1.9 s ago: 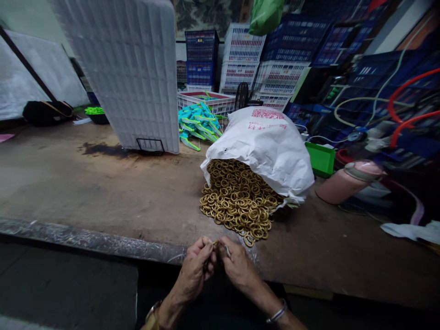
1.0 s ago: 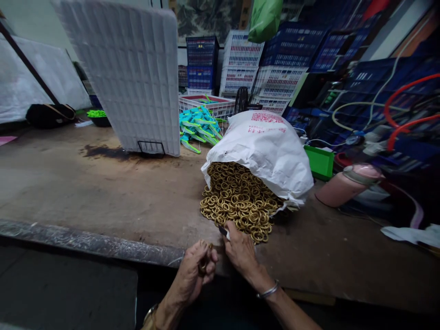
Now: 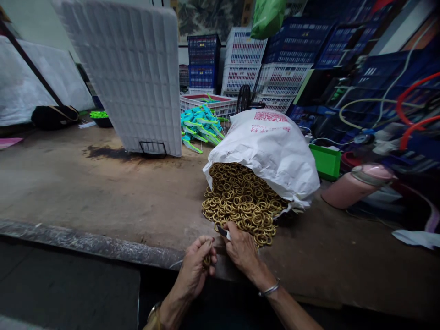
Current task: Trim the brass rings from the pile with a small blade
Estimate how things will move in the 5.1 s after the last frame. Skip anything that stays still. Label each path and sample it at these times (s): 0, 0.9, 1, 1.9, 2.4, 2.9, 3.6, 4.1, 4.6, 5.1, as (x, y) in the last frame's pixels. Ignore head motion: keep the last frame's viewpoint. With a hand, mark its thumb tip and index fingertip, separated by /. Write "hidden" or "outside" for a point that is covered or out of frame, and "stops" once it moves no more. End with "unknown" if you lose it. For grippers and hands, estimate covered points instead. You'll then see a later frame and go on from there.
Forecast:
small blade with white handle: (225, 234) (231, 243) (230, 244) (232, 245) (232, 238) (230, 243) (221, 253) (222, 252) (226, 248) (221, 244)
bunch of brass rings: (206, 261) hidden hidden hidden hidden hidden hidden hidden hidden (191, 263)
brass ring: hidden (222, 247) (221, 247) (220, 244) (218, 246) (216, 248) (216, 246) (217, 245) (219, 257) (196, 250)
left hand: (212, 240)/(212, 241) (221, 242)/(219, 250) (221, 244)/(218, 250) (221, 247)/(220, 257) (217, 245)/(217, 253) (219, 248)/(216, 258) (214, 245)/(213, 253) (216, 246)/(214, 256) (215, 256)/(213, 263) (195, 241)/(199, 243)
right hand: (232, 238)/(224, 230) (229, 244)/(224, 241) (228, 246)/(222, 241) (222, 243)/(223, 257) (219, 238)/(221, 253) (219, 243)/(221, 252) (230, 262)/(217, 253) (229, 260)/(218, 253) (232, 253)/(224, 251) (223, 249)/(220, 242)

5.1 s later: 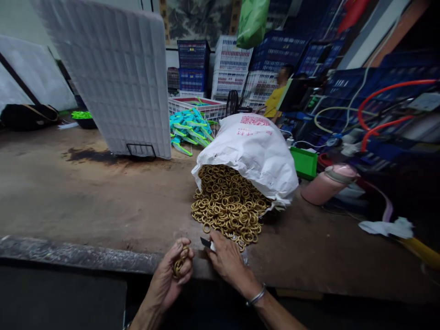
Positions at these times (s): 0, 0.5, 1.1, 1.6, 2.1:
small blade with white handle: (210, 245) (223, 240) (227, 242) (229, 247) (230, 242)
bunch of brass rings: (179, 266) (192, 264) (202, 264) (206, 259) (203, 262)
brass ring: (209, 244) (209, 243) (211, 244) (215, 250) (216, 252)
left hand: (183, 243)/(187, 245) (199, 243)/(200, 249) (208, 243)/(210, 255) (220, 252)/(218, 265) (216, 251)/(215, 268)
right hand: (212, 250)/(208, 243) (213, 239)/(215, 242) (211, 240)/(215, 243) (218, 244)/(220, 254) (220, 244)/(220, 256)

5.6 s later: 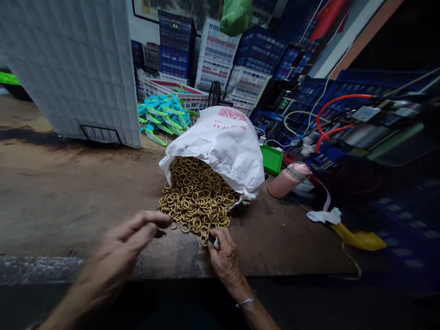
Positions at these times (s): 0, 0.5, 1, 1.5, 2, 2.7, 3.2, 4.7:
small blade with white handle: (214, 242) (202, 243) (210, 235) (205, 237) (204, 239) (192, 252) (208, 236) (203, 237)
brass ring: (204, 241) (192, 238) (195, 237) (191, 241) (186, 244) (186, 243) (181, 247) hidden
left hand: (149, 231)/(156, 226) (196, 241)/(197, 245) (196, 241)/(199, 244) (192, 243)/(189, 252) (184, 243)/(185, 251) (184, 245)/(183, 253) (182, 246)/(183, 252) (185, 243)/(183, 256)
right hand: (214, 241)/(209, 236) (195, 241)/(192, 238) (200, 230)/(197, 244) (193, 236)/(193, 243) (192, 235)/(190, 246) (198, 260)/(187, 253) (211, 240)/(206, 232) (191, 235)/(191, 246)

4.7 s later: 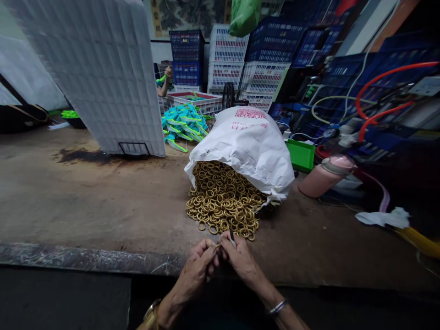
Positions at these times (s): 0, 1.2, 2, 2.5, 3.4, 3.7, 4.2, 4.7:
small blade with white handle: (232, 239) (213, 237) (229, 231) (224, 234) (216, 251) (210, 239) (202, 227) (215, 232)
bunch of brass rings: hidden (195, 265) hidden hidden hidden hidden (178, 262) hidden
brass ring: (218, 247) (200, 247) hidden hidden hidden hidden hidden hidden
brass ring: hidden hidden (212, 239) (210, 241) (207, 243) (198, 249) (182, 247) hidden
brass ring: hidden hidden hidden (200, 226) (200, 226) (200, 226) (200, 231) (199, 237)
left hand: (216, 244)/(215, 257) (200, 240)/(203, 246) (211, 236)/(212, 240) (210, 239)/(209, 253) (207, 244)/(205, 257) (194, 247)/(195, 256) (184, 241)/(188, 241) (198, 235)/(200, 243)
right hand: (221, 237)/(222, 248) (221, 242)/(213, 232) (215, 235)/(219, 243) (212, 234)/(216, 243) (216, 253)/(207, 256) (219, 245)/(211, 239) (207, 229)/(205, 223) (202, 232)/(204, 234)

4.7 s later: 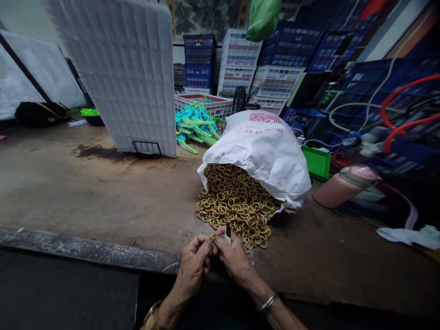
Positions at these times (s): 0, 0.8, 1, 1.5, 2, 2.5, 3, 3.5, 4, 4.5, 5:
small blade with white handle: (228, 236) (231, 239) (224, 251) (220, 240) (213, 227) (225, 238) (233, 234) (240, 237) (227, 250) (224, 239) (219, 238)
bunch of brass rings: hidden hidden hidden hidden (194, 265) hidden hidden hidden hidden (205, 273) (196, 266)
brass ring: (212, 239) (218, 245) (217, 245) (216, 251) (198, 254) hidden hidden hidden hidden hidden hidden
brass ring: hidden hidden hidden hidden hidden (215, 237) (223, 236) (220, 237) (221, 242) (213, 253) hidden
left hand: (211, 238)/(212, 245) (216, 243)/(216, 251) (216, 242)/(214, 250) (212, 252)/(210, 261) (200, 242)/(202, 246) (213, 235)/(212, 233) (226, 240)/(226, 247) (223, 239)/(221, 247) (223, 242)/(218, 250) (212, 252)/(214, 265) (200, 245)/(203, 248)
right hand: (214, 234)/(216, 237) (222, 235)/(220, 245) (225, 254)/(217, 252) (229, 246)/(221, 239) (217, 230)/(217, 223) (221, 237)/(218, 234) (222, 231)/(225, 239) (230, 233)/(229, 243) (235, 261)/(221, 248) (228, 243)/(223, 237) (223, 242)/(218, 235)

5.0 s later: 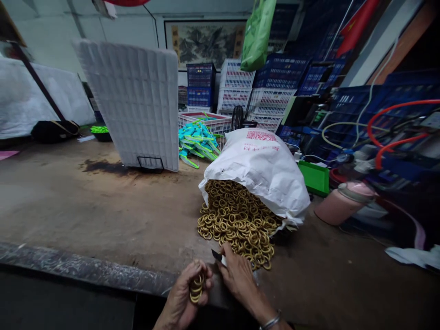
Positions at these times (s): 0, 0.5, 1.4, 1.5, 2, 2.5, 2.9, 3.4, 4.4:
small blade with white handle: (220, 258) (226, 269) (237, 263) (237, 263) (224, 278) (226, 237) (222, 229) (226, 241) (231, 259)
bunch of brass rings: (197, 288) hidden hidden hidden hidden (204, 295) (198, 290) (201, 286) (206, 271)
brass ring: (218, 261) (217, 265) (221, 268) (222, 269) (218, 267) (211, 274) hidden hidden hidden
left hand: (201, 264)/(204, 268) (219, 266)/(216, 276) (224, 269)/(220, 284) (222, 267)/(219, 281) (217, 268)/(215, 279) (209, 266)/(215, 282) (206, 267)/(208, 264) (208, 261)/(208, 269) (221, 262)/(221, 265)
right hand: (225, 262)/(220, 254) (222, 269)/(221, 269) (224, 260)/(226, 270) (227, 260)/(226, 271) (231, 287)/(218, 276) (232, 243)/(227, 230) (228, 232)/(225, 226) (233, 245)/(223, 235) (220, 255)/(218, 260)

